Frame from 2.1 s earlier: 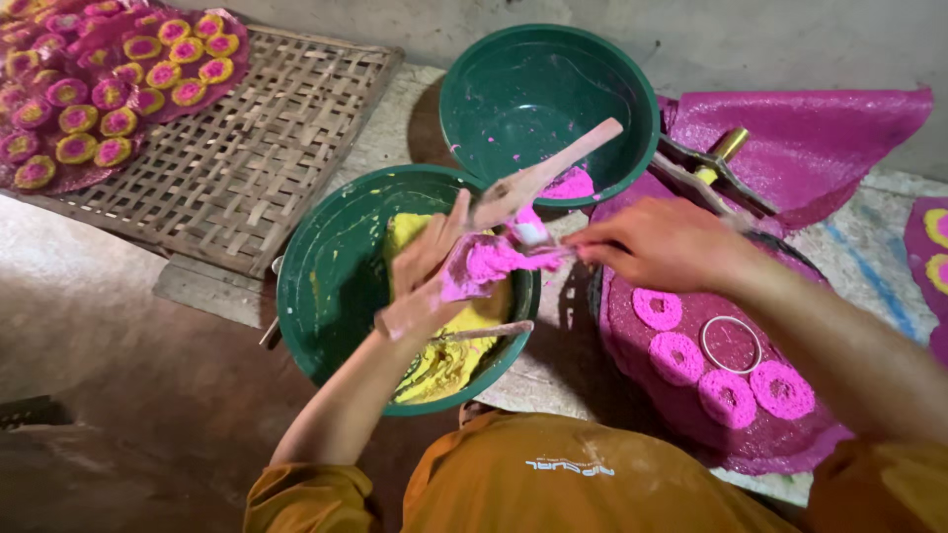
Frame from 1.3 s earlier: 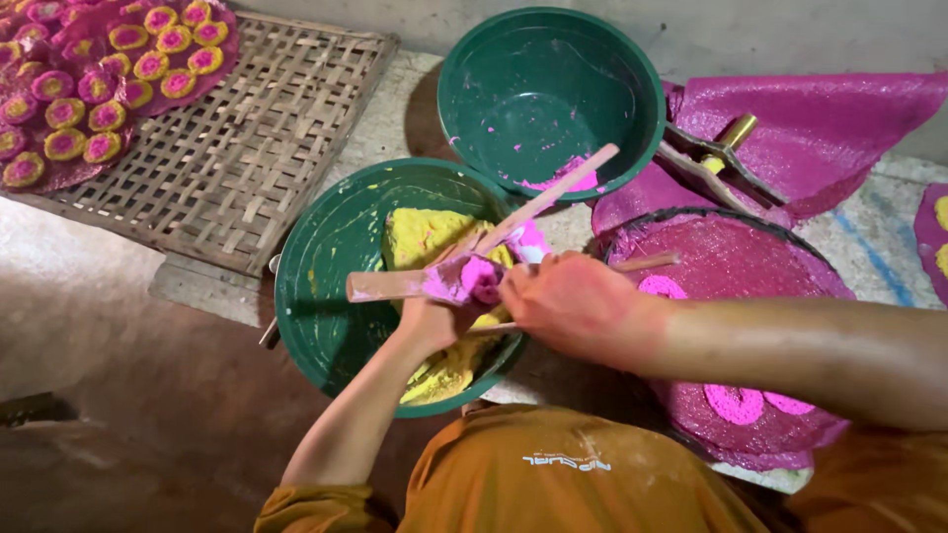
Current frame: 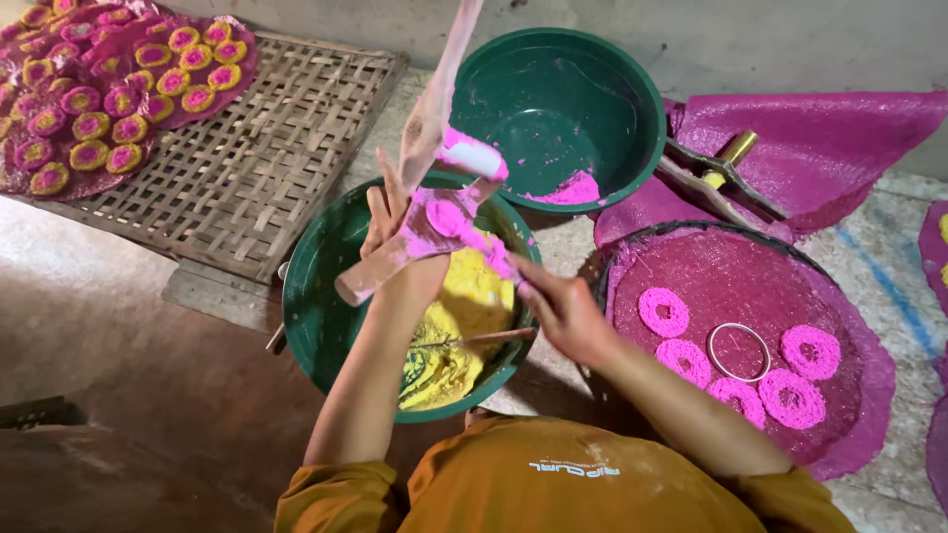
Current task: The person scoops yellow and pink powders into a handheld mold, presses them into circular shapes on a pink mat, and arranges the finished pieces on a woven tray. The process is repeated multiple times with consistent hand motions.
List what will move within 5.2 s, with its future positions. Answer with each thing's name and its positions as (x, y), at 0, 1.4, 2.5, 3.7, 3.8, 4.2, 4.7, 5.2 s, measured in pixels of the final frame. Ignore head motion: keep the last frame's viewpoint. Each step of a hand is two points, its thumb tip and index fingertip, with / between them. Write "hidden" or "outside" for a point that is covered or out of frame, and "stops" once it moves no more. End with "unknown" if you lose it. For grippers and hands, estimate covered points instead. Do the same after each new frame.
wooden dough press with brass nozzle and pink stains: (430, 204) (385, 201) (630, 354) (849, 368) (841, 365) (813, 364) (818, 348) (846, 346)
pink-stained wooden spatula: (515, 272) (586, 180) (567, 199) stops
left hand: (453, 212)/(432, 177) (391, 246)/(401, 219) (648, 405)/(677, 375) (735, 286)/(753, 268) (721, 279)/(742, 269) (702, 279)/(724, 276) (718, 253)/(740, 255) (745, 263)/(768, 263)
right hand: (519, 285)/(506, 250) (614, 215)/(602, 168) (669, 453)/(721, 354) (940, 409)/(871, 422) (928, 404)/(856, 425) (889, 405)/(861, 466) (879, 396)/(862, 435) (915, 395)/(903, 439)

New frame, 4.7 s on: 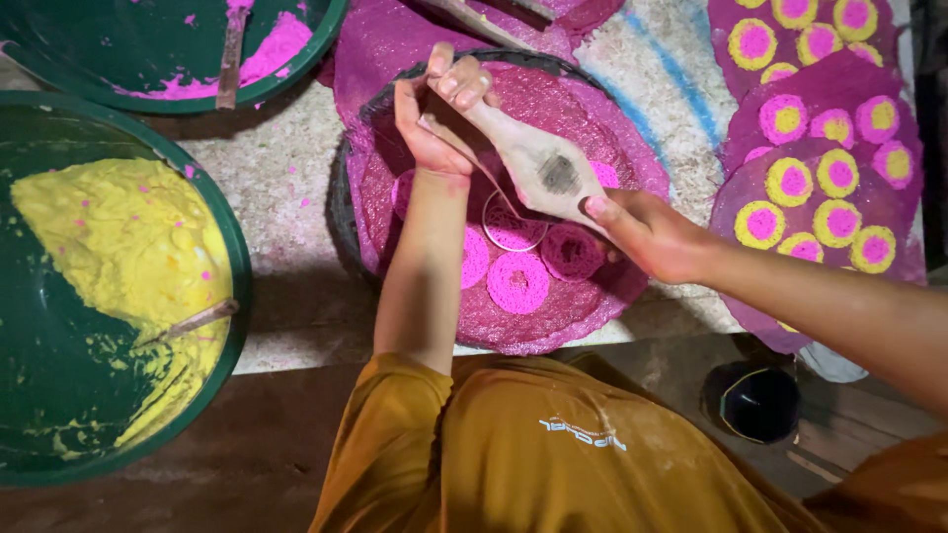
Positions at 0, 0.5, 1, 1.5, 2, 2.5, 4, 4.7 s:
wooden dough press with brass nozzle and pink stains: (536, 169) (561, 157) (565, 159) (644, 156) (723, 218) (758, 245) (495, 244) (476, 220)
thin metal ring: (514, 219) (514, 219) (514, 219) (514, 219) (529, 220) (453, 251) stops
left hand: (408, 82)/(433, 78) (440, 87)/(462, 80) (476, 147)/(507, 157) (502, 230)/(482, 179) (543, 248)/(501, 166) (364, 119)/(373, 91) (327, 167)/(394, 158) (318, 175)/(360, 188)
right hand: (592, 204)/(596, 241) (625, 189)/(630, 231) (630, 199)/(602, 218) (696, 243)/(634, 213) (735, 289)/(681, 250) (763, 327)/(700, 284) (569, 245)/(563, 295) (523, 226)/(560, 254)

